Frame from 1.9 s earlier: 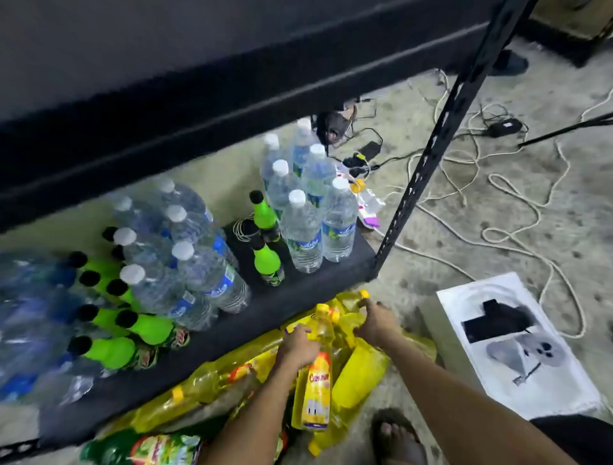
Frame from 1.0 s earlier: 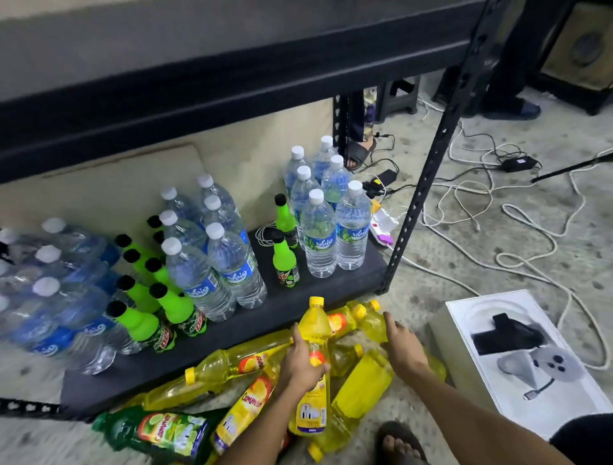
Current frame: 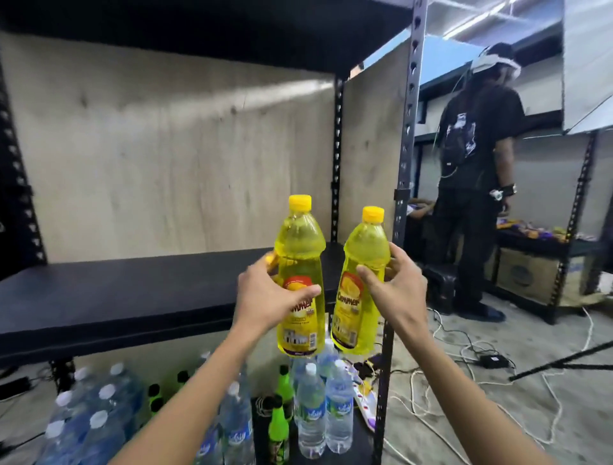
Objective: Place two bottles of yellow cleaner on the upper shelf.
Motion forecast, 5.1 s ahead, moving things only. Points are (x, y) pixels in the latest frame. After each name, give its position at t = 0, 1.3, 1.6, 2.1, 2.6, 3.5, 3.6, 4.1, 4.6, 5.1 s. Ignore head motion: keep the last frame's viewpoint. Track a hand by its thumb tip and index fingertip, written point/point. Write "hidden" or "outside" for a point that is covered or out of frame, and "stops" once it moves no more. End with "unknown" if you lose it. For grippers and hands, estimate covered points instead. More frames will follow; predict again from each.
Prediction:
yellow cleaner bottle: (300, 278) (306, 213) stops
yellow cleaner bottle: (362, 283) (338, 213) stops
yellow cleaner bottle: outside outside outside outside outside outside outside outside outside (224, 330)
yellow cleaner bottle: outside outside outside outside outside outside outside outside outside (314, 318)
left hand: (322, 289)/(294, 261) (317, 212)/(296, 198) (317, 214)/(296, 199) (292, 257)/(285, 235) (247, 457)/(250, 432) outside outside outside outside (251, 347)/(217, 305)
right hand: (358, 268)/(372, 247) (333, 199)/(347, 187) (333, 201)/(350, 187) (312, 243)/(324, 224) (283, 454)/(292, 436) outside outside outside outside (291, 339)/(311, 314)

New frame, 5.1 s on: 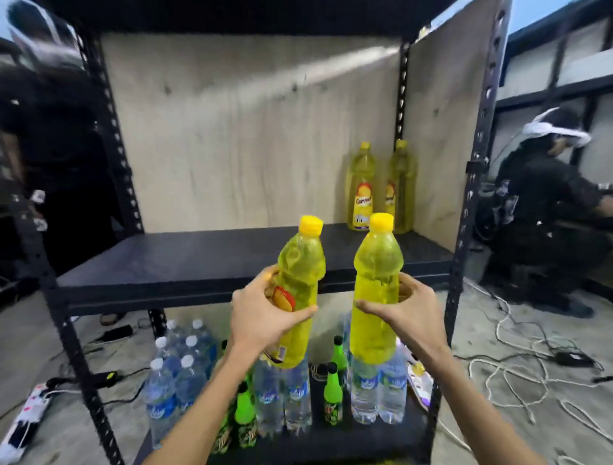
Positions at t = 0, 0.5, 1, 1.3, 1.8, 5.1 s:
yellow cleaner bottle: (295, 292) (307, 195) (303, 191) stops
yellow cleaner bottle: (376, 290) (359, 195) (342, 198) (339, 196) stops
left hand: (318, 309)/(286, 272) (332, 193)/(297, 181) (319, 191)/(293, 180) (316, 192)/(292, 179) (309, 219)/(289, 195) (289, 433)/(262, 430)
right hand: (355, 306)/(373, 286) (339, 192)/(368, 187) (327, 193)/(357, 190) (325, 194)/(353, 187) (329, 212)/(359, 190) outside

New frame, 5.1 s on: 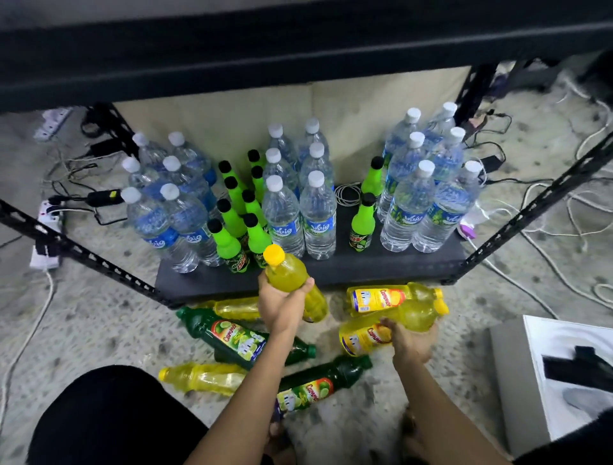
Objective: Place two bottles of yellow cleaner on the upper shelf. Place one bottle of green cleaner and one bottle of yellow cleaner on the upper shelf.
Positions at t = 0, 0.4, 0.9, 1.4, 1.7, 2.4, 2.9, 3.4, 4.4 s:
yellow cleaner bottle: (294, 285) (297, 250) outside outside outside outside stops
yellow cleaner bottle: (393, 324) (445, 291) hidden outside outside outside stops
green cleaner bottle: (316, 385) (316, 385) (316, 385) (316, 385) (316, 385) (316, 385) (316, 385) (318, 369) (324, 335)
left hand: (312, 277)/(280, 270) (323, 247)/(278, 229) unknown
right hand: (380, 320)/(412, 315) (423, 292)/(478, 255) unknown

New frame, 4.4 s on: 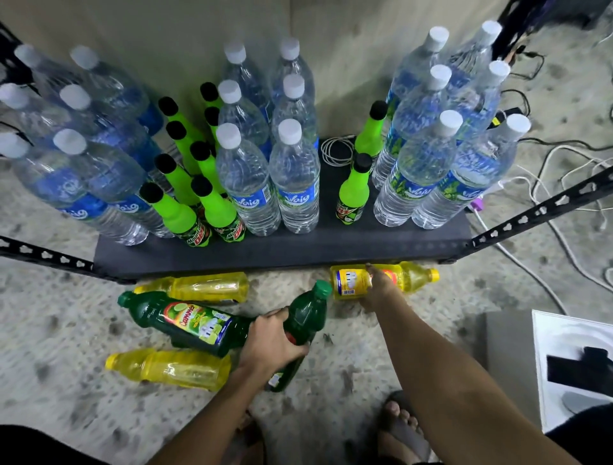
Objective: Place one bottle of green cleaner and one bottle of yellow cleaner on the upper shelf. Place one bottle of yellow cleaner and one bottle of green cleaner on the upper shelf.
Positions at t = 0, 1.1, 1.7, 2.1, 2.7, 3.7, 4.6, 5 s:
yellow cleaner bottle: (383, 279) (384, 321) hidden hidden hidden hidden hidden hidden
green cleaner bottle: (187, 320) (187, 320) (187, 320) (187, 320) (187, 320) (187, 320) (187, 320) (172, 312)
left hand: (310, 341)/(292, 320) (314, 341)/(286, 309) unknown
right hand: (376, 267)/(364, 282) (360, 326)/(397, 306) unknown

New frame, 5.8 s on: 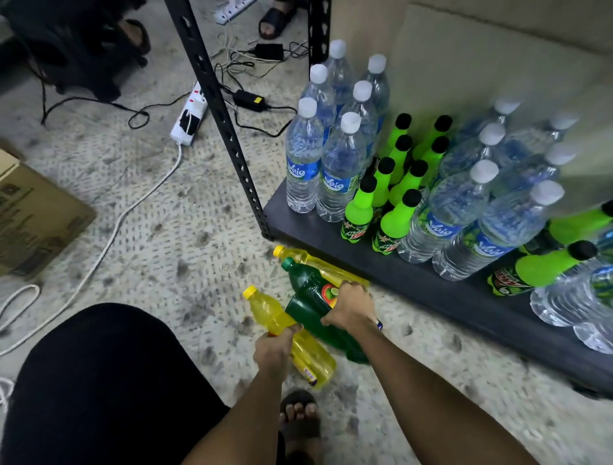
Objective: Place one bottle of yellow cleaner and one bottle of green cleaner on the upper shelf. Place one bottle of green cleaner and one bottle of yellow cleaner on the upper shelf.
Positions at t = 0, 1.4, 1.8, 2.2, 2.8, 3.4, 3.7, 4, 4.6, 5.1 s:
yellow cleaner bottle: (290, 337) hidden hidden outside outside stops
green cleaner bottle: (330, 333) (330, 333) (330, 333) (330, 333) (330, 333) (330, 333) (330, 333) (330, 333) (335, 327) (316, 294)

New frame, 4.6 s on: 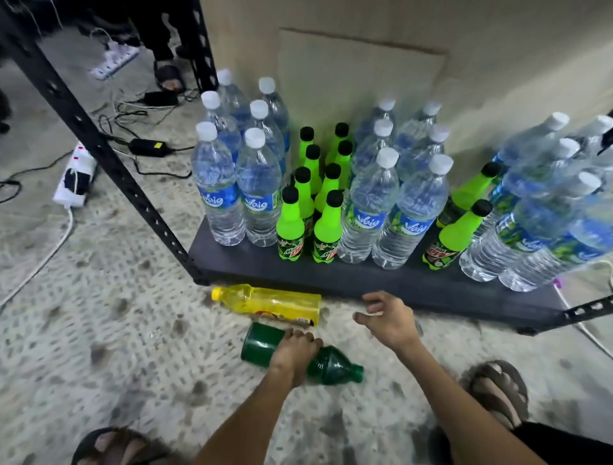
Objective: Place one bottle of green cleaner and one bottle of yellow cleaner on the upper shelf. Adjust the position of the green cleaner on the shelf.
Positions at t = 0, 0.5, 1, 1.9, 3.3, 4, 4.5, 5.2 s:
green cleaner bottle: (300, 355) (269, 325) (222, 336) (222, 338) hidden hidden hidden hidden
yellow cleaner bottle: (268, 303) (268, 303) (271, 302) (279, 331) hidden hidden hidden hidden
left hand: (301, 369)/(315, 340) (273, 352)/(268, 307) (240, 357)/(224, 326) (240, 357)/(224, 331) unknown
right hand: (352, 315)/(362, 301) (320, 311)/(327, 295) (277, 323)/(270, 288) (264, 348)/(275, 314) unknown

